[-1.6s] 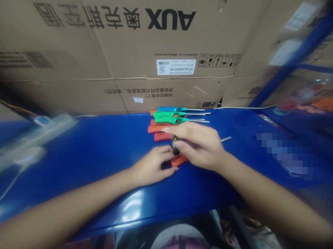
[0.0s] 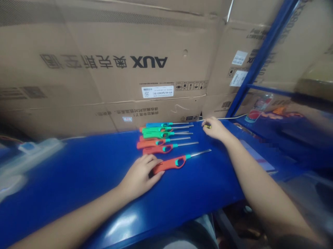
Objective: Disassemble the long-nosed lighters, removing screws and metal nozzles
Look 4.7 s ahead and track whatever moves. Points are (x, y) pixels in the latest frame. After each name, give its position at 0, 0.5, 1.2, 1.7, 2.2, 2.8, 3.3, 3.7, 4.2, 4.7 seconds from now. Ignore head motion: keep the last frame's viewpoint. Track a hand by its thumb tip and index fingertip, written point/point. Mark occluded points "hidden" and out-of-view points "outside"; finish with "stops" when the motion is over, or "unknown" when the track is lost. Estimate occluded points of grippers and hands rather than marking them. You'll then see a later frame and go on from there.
black and yellow screwdriver: (207, 125) (204, 132) (206, 134) (206, 134) (206, 134) (206, 134) (206, 134) (206, 134) (206, 134) (203, 131)
red long-nosed lighter: (176, 163) (169, 151) (163, 150) (163, 150) (165, 172) (166, 177) (169, 182) (171, 188) (173, 185) (175, 174)
orange long-nosed lighter: (155, 143) (155, 143) (155, 143) (157, 145) (157, 163) (155, 168) (156, 172) (158, 182) hidden hidden
green long-nosed lighter: (159, 135) (159, 135) (159, 135) (170, 137) (170, 150) (163, 157) (164, 159) (164, 166) (169, 159) (169, 151)
red long-nosed lighter: hidden hidden hidden hidden hidden hidden hidden (164, 153) (153, 155) (152, 152)
green long-nosed lighter: (158, 130) (158, 130) (161, 130) (152, 137) (142, 145) (141, 146) (138, 147) (146, 147) (156, 147) (154, 146)
blue long-nosed lighter: (161, 125) (161, 125) hidden hidden hidden (166, 131) (165, 130) (159, 130) stops
left hand: (163, 172)/(164, 165) (153, 154)/(157, 148) (154, 129)/(155, 123) (168, 132)/(164, 126) (170, 145)/(163, 132) (172, 144)/(160, 129) (171, 145)/(159, 128) (172, 151)/(160, 134) (175, 206)/(181, 169) (172, 182)/(178, 163)
right hand: (205, 126)/(202, 125) (202, 135)/(200, 132) (178, 138)/(174, 133) (173, 145)/(171, 131) (169, 155)/(167, 137) (167, 160)/(164, 138) (167, 156)/(165, 140) (167, 159)/(164, 141) (170, 150)/(169, 135) (201, 135)/(204, 129)

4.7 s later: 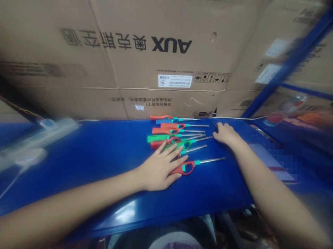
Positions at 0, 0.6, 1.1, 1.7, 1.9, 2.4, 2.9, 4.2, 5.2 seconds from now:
black and yellow screwdriver: (216, 129) (219, 114) (198, 134) (199, 134) (189, 136) (162, 155) (163, 157) (155, 156) (154, 157)
red long-nosed lighter: (185, 168) (183, 169) (185, 169) (185, 169) (184, 170) (178, 171) (177, 173) (174, 176) (173, 174)
green long-nosed lighter: (184, 145) (159, 152) stops
red long-nosed lighter: (168, 143) (154, 146) stops
left hand: (182, 176)/(189, 157) (167, 173)/(164, 155) (175, 168)/(172, 140) (171, 168)/(174, 145) (168, 178)/(167, 166) (166, 179)/(167, 173) (167, 181)/(169, 174) (166, 183)/(167, 181) (167, 183)/(166, 179)
right hand: (214, 133)/(217, 127) (216, 109)/(217, 109) (205, 116)/(205, 124) (205, 117)/(199, 123) (191, 115)/(186, 123) (163, 146)/(164, 141) (164, 152)/(164, 150) (160, 158)/(155, 147) (159, 155)/(155, 148)

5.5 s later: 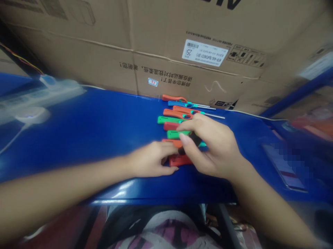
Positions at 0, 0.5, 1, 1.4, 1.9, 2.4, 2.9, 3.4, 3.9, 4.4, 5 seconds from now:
black and yellow screwdriver: (193, 139) (190, 138) (187, 139) (190, 139) (188, 139) (190, 139) (190, 137) (186, 134) (191, 138) (192, 141) (191, 142)
right hand: (185, 138)/(178, 133) (183, 140)/(176, 124) (184, 142)/(176, 124) (182, 142)/(176, 129) (181, 144)/(173, 119) (186, 141)/(176, 125) (179, 141)/(178, 121) (182, 142)/(173, 115) (184, 139)/(180, 118) (183, 145)/(179, 126) (182, 146)/(176, 126)

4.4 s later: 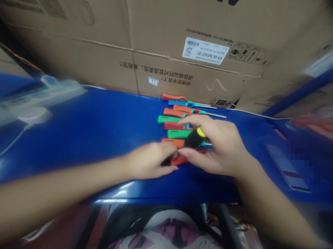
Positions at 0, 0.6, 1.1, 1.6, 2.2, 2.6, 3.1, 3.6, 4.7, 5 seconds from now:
black and yellow screwdriver: (193, 140) (191, 142) (190, 141) (192, 141) (194, 138) (195, 138) (195, 141) (213, 133) (205, 135) (206, 135)
red long-nosed lighter: (182, 160) (181, 160) (183, 158) (185, 158) (188, 157) (188, 157) (185, 158) (191, 157) (194, 160) (194, 160)
left hand: (176, 168)/(172, 164) (176, 167)/(173, 164) (176, 168)/(173, 163) (176, 167)/(173, 162) (177, 168)/(173, 163) (176, 168)/(173, 163) (177, 168)/(173, 163) (176, 170)/(174, 163) (178, 155)/(170, 156) (161, 119)/(155, 121)
right hand: (183, 145)/(179, 125) (183, 146)/(176, 126) (184, 148)/(178, 126) (189, 146)/(180, 129) (191, 139)/(179, 116) (191, 140)/(183, 116) (189, 146)/(184, 125) (206, 130)/(200, 123) (203, 135)/(200, 134) (205, 135)/(206, 136)

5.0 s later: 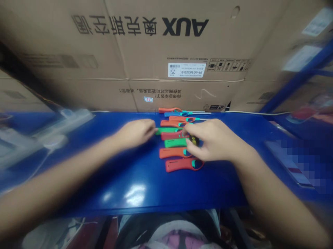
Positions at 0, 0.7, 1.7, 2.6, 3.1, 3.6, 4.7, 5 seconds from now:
black and yellow screwdriver: (193, 141) (201, 132) (180, 138) (164, 138) (168, 138) (171, 137) stops
left hand: (156, 131)/(151, 134) (143, 125)/(142, 124) (173, 164)/(173, 156) (172, 162)/(175, 154) (171, 163)/(173, 156) (171, 162)/(175, 155) (171, 163)/(172, 155) (171, 163)/(172, 155)
right hand: (191, 141)/(193, 142) (195, 132)/(193, 131) (174, 135)/(176, 136) (162, 139)/(157, 133) (163, 133)/(161, 128) (167, 137)/(162, 128) (167, 138)/(166, 133) (169, 138)/(164, 131)

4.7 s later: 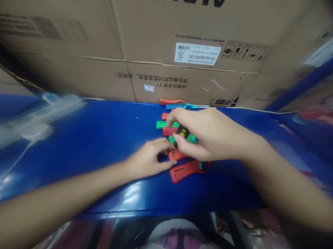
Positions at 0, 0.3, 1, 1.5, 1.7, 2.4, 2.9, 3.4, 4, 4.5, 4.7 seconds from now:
right hand: (175, 136)/(173, 128) (178, 136)/(171, 125) (171, 137)/(171, 122) (175, 138)/(175, 131) (175, 138)/(167, 125) (173, 140)/(170, 127) (173, 138)/(175, 130) (173, 139)/(173, 129) (177, 135)/(169, 124) (175, 137)/(171, 128) (173, 139)/(173, 131)

